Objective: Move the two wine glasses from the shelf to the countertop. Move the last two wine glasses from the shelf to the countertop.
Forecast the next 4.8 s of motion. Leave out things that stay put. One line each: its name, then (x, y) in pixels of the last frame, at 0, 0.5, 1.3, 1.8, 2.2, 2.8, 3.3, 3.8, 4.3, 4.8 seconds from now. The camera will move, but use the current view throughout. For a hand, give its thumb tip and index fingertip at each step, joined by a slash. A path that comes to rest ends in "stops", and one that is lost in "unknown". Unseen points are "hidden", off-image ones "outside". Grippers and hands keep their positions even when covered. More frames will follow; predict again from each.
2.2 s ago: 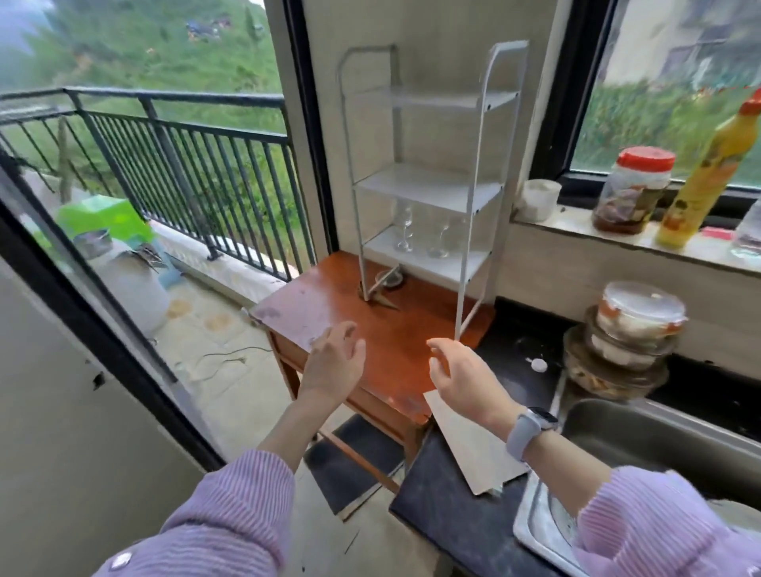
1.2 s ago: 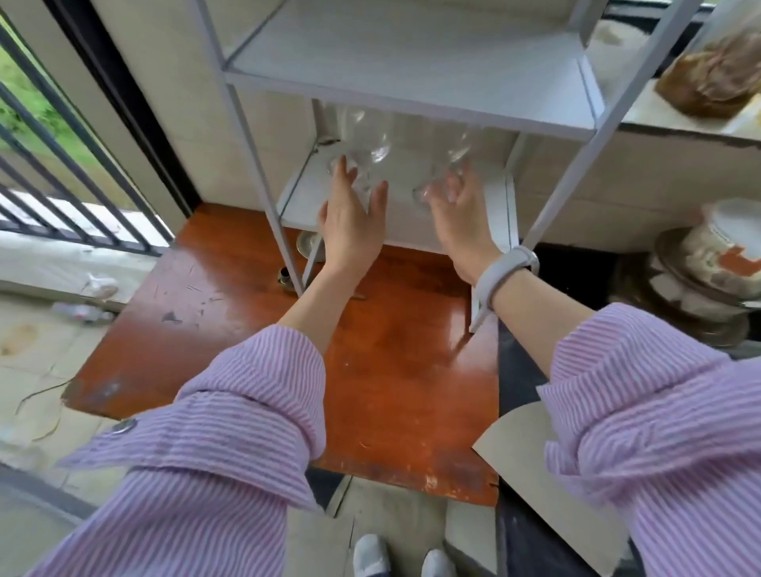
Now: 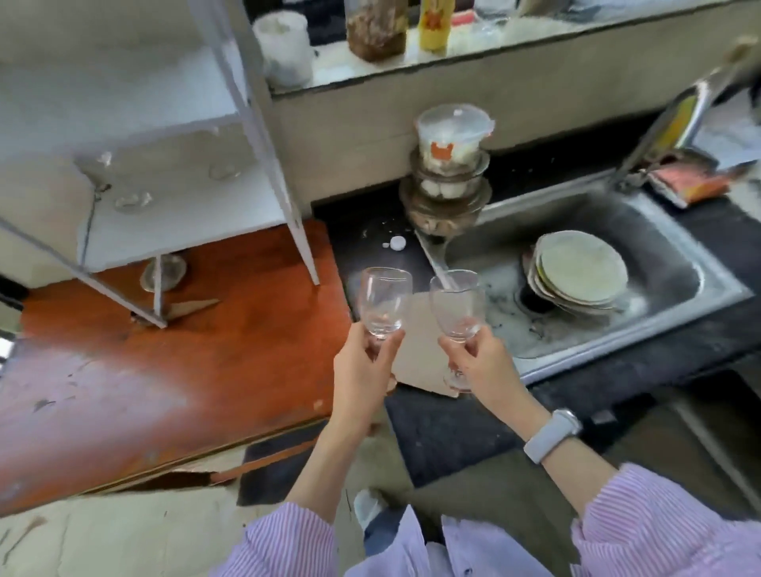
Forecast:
clear wine glass: (384, 315) outside outside outside outside outside outside outside outside hidden
clear wine glass: (458, 319) outside outside outside outside outside outside outside outside hidden
left hand: (403, 328)/(393, 336) outside outside outside outside outside outside outside outside outside
right hand: (442, 336)/(457, 344) outside outside outside outside outside outside outside outside outside

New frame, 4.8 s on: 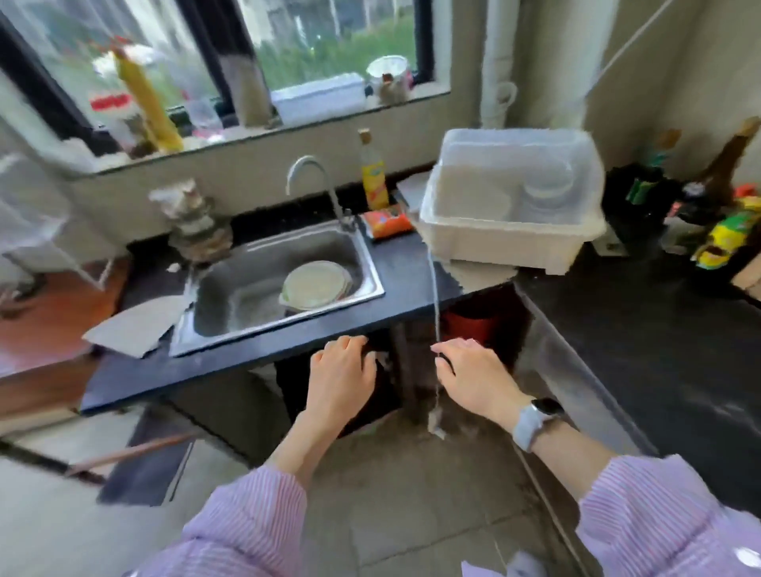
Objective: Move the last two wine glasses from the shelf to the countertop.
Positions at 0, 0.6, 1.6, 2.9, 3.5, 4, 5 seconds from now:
clear wine glass: hidden outside outside outside (36, 305) (242, 402) outside
clear wine glass: hidden hidden outside outside (36, 310) (221, 476) outside
left hand: (362, 352)/(356, 335) outside outside outside (53, 320)/(46, 297) (232, 442)/(262, 405) outside
right hand: (429, 355)/(423, 342) (80, 326)/(81, 321) outside outside (42, 332)/(68, 302) (231, 462)/(268, 468) outside

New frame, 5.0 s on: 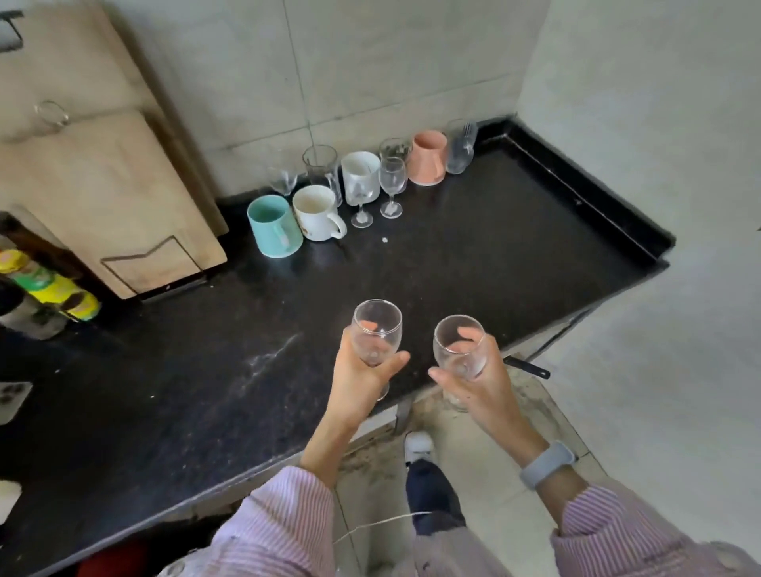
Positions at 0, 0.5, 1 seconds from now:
clear wine glass: (377, 339) (422, 200) (427, 176)
clear wine glass: (460, 353) (462, 196) (461, 172)
left hand: (406, 351)/(382, 330) (439, 215)/(416, 204) (440, 189)/(416, 179)
right hand: (428, 366)/(455, 326) (443, 215)/(461, 189) (445, 187)/(462, 168)

